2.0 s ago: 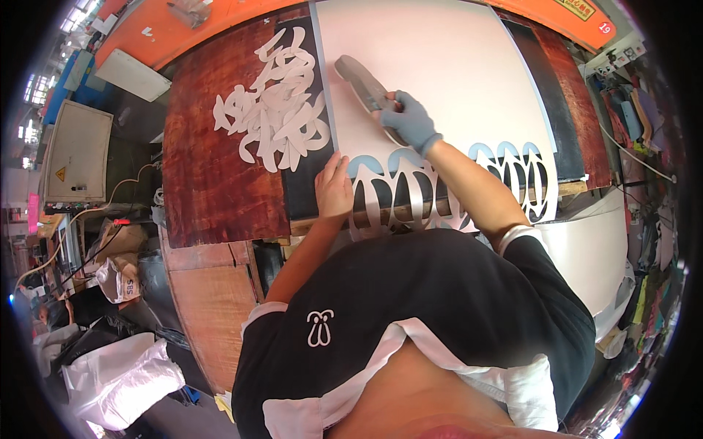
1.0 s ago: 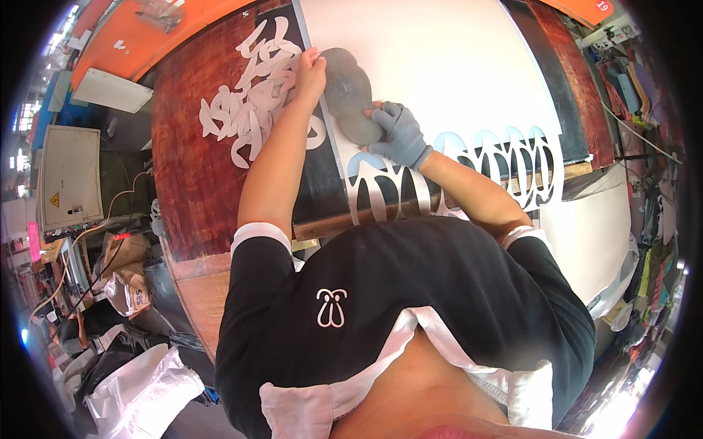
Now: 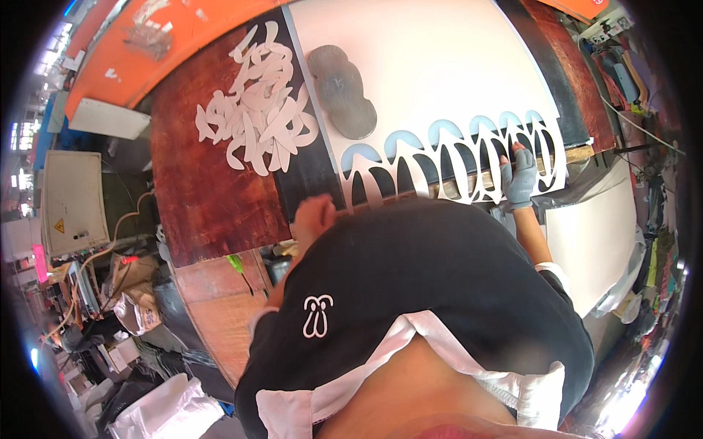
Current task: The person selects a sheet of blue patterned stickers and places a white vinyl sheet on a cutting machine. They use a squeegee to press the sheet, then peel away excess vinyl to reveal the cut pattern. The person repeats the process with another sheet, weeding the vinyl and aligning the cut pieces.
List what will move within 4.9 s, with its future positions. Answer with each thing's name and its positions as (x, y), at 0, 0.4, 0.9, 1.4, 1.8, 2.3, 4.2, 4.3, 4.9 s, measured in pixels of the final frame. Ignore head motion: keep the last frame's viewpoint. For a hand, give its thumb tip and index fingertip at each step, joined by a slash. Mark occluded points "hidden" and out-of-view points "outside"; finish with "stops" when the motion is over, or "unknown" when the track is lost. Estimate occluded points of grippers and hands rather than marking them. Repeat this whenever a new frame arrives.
white sheet with cutouts: (423, 82) (454, 104) (463, 156) (457, 172) (460, 155) (478, 248) (480, 325) (480, 325) (490, 353)
red wooden sliding board with black mat: (362, 115) (402, 128) (426, 159) (425, 175) (429, 155) (428, 256) (428, 332) (429, 334) (446, 337)
left hand: (327, 196)/(325, 190) (327, 201)/(321, 212) (318, 196)/(314, 206) (315, 197)/(308, 206) (321, 186)/(310, 197) (368, 316)/(358, 324) (380, 369)/(383, 368) (379, 369)/(382, 368) (373, 370)/(369, 368)
right hand: (503, 154)/(509, 143) (508, 164)/(516, 153) (604, 129)/(597, 125) (562, 160)/(561, 157) (563, 149)/(561, 148) (576, 246)/(576, 238) (457, 343)/(478, 323) (467, 344)/(487, 326) (504, 353)/(512, 350)

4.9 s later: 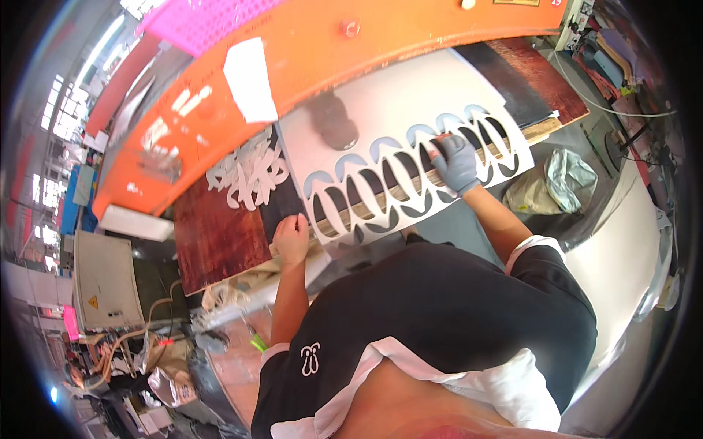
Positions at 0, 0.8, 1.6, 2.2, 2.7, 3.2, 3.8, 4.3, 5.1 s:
gray metal cutting die: (333, 119) (333, 119) (333, 119) (333, 119) (408, 187) (433, 195) (443, 190) (449, 182) (469, 156)
white sheet with cutouts: (395, 137) (421, 185) (429, 189) (483, 265) (483, 265) (483, 265) (483, 265) (483, 265) (469, 190)
red wooden sliding board with black mat: (357, 159) (385, 185) (388, 193) (417, 253) (417, 264) (417, 264) (413, 254) (422, 234) (416, 213)
left hand: (299, 218)/(298, 221) (298, 228)/(297, 238) (307, 245)/(303, 259) (362, 340)/(358, 354) (367, 356)/(365, 368) (366, 352)/(365, 365) (363, 338)/(361, 353) (359, 321)/(357, 335) (351, 301)/(348, 317)
right hand: (435, 152)/(440, 142) (517, 126)/(519, 126) (535, 140)/(536, 144) (524, 223)/(530, 199) (440, 253)/(442, 216) (451, 256)/(460, 211) (509, 230)/(514, 208) (462, 220)/(470, 179) (478, 207)/(487, 173)

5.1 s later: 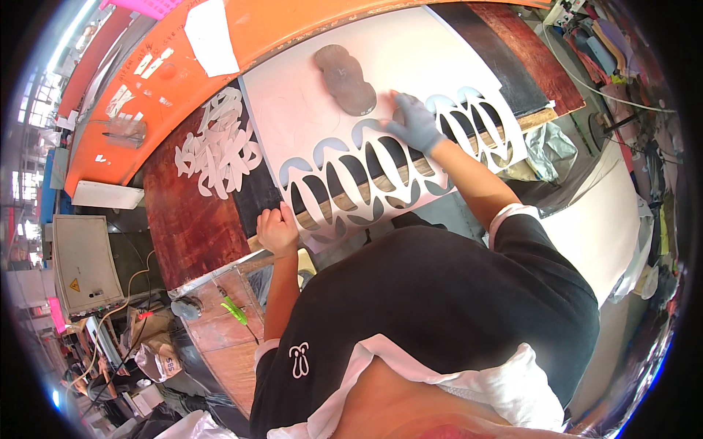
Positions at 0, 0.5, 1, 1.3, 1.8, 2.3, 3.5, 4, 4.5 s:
white sheet with cutouts: (371, 108) (384, 104) (398, 137) (408, 233) (427, 291) (425, 304) (431, 323) stops
red wooden sliding board with black mat: (335, 132) (343, 120) (356, 118) (354, 211) (364, 261) (358, 266) (371, 320) (368, 307) (368, 307)
left hand: (283, 204)/(283, 220) (277, 183)/(274, 197) (274, 177)/(273, 183) (298, 291)/(298, 294) (325, 353)/(321, 353) (339, 373)/(333, 373) outside outside unknown
right hand: (385, 123)/(393, 96) (428, 142)/(432, 134) (567, 57)/(559, 52) (543, 190)/(549, 177) (548, 262)/(548, 250) (546, 272)/(553, 265) (556, 346)/(558, 346) (560, 344)/(563, 338) (562, 338)/(564, 336)

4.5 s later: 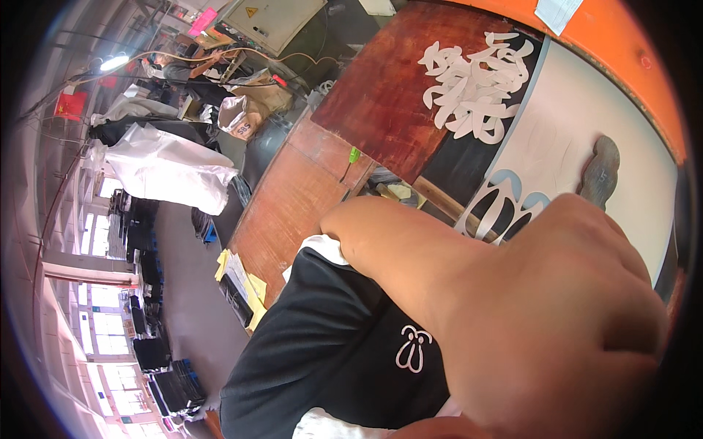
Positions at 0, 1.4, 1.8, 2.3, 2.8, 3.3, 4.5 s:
gray metal cutting die: (600, 173) (600, 173) (600, 173) (600, 173) (600, 173) (600, 173) (616, 157)
red wooden sliding board with black mat: (527, 148) (527, 148) (527, 148) (527, 148) (551, 164) (561, 175) (550, 112)
left hand: (543, 425)/(538, 391) (599, 358)/(602, 348) unknown
right hand: (623, 344)/(617, 354) (638, 333)/(633, 343) (641, 325)/(636, 334) (643, 324)/(636, 335) (646, 322)/(641, 331) (647, 323)/(641, 332) (601, 183)/(623, 168)

